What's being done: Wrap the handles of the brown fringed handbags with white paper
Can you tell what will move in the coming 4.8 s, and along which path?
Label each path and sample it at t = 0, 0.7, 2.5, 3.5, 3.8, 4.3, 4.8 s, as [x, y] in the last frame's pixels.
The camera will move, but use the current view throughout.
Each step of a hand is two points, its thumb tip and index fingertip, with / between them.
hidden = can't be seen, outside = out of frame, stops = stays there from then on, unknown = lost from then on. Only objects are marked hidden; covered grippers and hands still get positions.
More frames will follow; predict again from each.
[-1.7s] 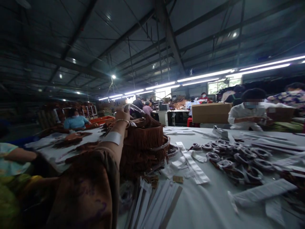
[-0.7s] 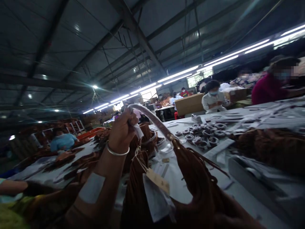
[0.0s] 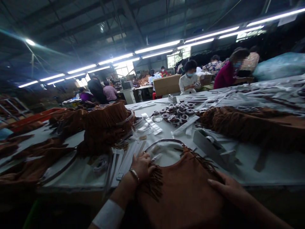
brown fringed handbag: [181, 191] [171, 186] [164, 182] [163, 179] [160, 176] [165, 177] [164, 176]
right hand: [209, 180]/[205, 173] [184, 160]/[180, 153] [156, 158]/[155, 160] [157, 152]/[154, 154] [158, 151]/[155, 152] [160, 151]/[156, 153] [158, 150]/[157, 150]

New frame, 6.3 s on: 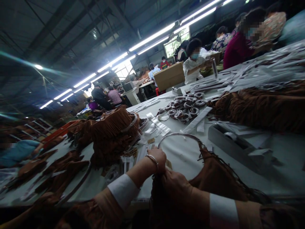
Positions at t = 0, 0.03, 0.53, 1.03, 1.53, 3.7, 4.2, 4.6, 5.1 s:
brown fringed handbag: [195, 194] [195, 194] [189, 201] [187, 202] [185, 206] [201, 159] [193, 151] [199, 159] [181, 194]
coiled strap wrapped in white: hidden hidden hidden hidden hidden hidden [177, 114] [171, 126] [173, 156]
left hand: [165, 170]/[163, 163] [164, 170]/[163, 164] [162, 170]/[161, 173] unknown
right hand: [164, 178]/[161, 179] [164, 178]/[161, 179] [165, 166]/[167, 173] [161, 177]/[170, 181] [168, 171]/[169, 174] [179, 142]/[176, 142] [176, 117]/[177, 115] [177, 128]/[177, 128] [175, 150]/[171, 150]

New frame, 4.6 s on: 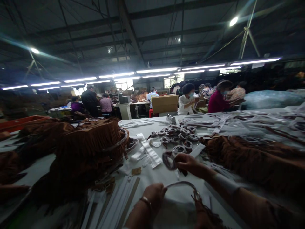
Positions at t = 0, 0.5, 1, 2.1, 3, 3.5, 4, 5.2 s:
brown fringed handbag: [200, 219] outside outside outside hidden hidden outside outside
coiled strap wrapped in white: [169, 160] [174, 214] [177, 209] [179, 204] hidden hidden [174, 213] [168, 214]
white paper strip: hidden hidden hidden hidden outside outside outside [211, 214]
left hand: [165, 188]/[164, 194] [176, 212]/[168, 205] [185, 215]/[179, 204] [186, 201]/[177, 202] unknown
right hand: [176, 164]/[175, 165] [179, 204]/[172, 201] [184, 202]/[176, 191] [185, 197]/[182, 192] outside outside [289, 209]/[296, 214] [223, 221]/[223, 226]

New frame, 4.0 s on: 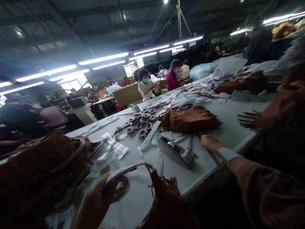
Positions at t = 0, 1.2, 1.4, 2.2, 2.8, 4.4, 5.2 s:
brown fringed handbag: [162, 210] outside outside outside [147, 210] outside outside
coiled strap wrapped in white: [118, 188] [111, 192] [112, 190] [115, 189] [113, 188] hidden [126, 183]
white paper strip: [210, 153] [161, 169] [162, 173] [98, 181] [108, 183] hidden [120, 188]
left hand: [117, 182]/[115, 184] [109, 185]/[109, 188] [109, 183]/[108, 187] [97, 183]/[103, 172] [105, 179]/[107, 192] [119, 196]/[127, 199] [123, 190]/[124, 197]
right hand: [199, 142]/[202, 142] [168, 169]/[169, 172] [169, 169]/[169, 172] [106, 194]/[114, 196] [119, 203]/[110, 194] [119, 197]/[112, 203] [150, 171]/[143, 159]

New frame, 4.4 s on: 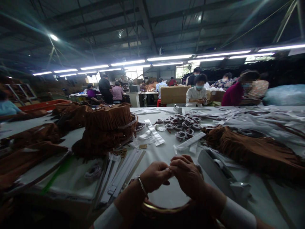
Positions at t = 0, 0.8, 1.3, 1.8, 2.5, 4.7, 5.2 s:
brown fringed handbag: [174, 219] [184, 219] [184, 210] [183, 214] [168, 220] [221, 166] [253, 145]
coiled strap wrapped in white: hidden [173, 165] [168, 162] [168, 164] [168, 161] [254, 80] [279, 128]
white paper strip: hidden [172, 164] [176, 163] [175, 164] [172, 166] outside hidden
left hand: [176, 169]/[174, 176] [175, 167]/[172, 173] [181, 166]/[175, 170] [179, 166]/[174, 170] [173, 173]/[175, 169] outside [219, 168]/[214, 170]
right hand: [173, 170]/[167, 170] [203, 169]/[200, 155] [236, 175]/[236, 181] [239, 198]/[244, 208] [174, 167]/[180, 177] outside [278, 186]/[282, 186]

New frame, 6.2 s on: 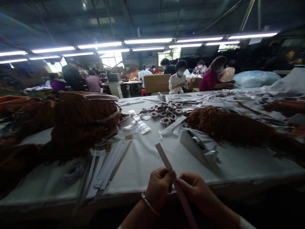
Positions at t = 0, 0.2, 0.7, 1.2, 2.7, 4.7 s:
white paper strip: [175, 181] [172, 185] [172, 181] [193, 152] [186, 156] hidden
left hand: [177, 170]/[174, 181] [172, 167]/[169, 176] [168, 157]/[168, 169] [185, 161]/[183, 155] [193, 158]/[190, 168] unknown
right hand: [174, 179]/[175, 189] [173, 184]/[172, 199] [176, 195]/[178, 205] [192, 162]/[195, 166] [182, 150]/[181, 154] unknown

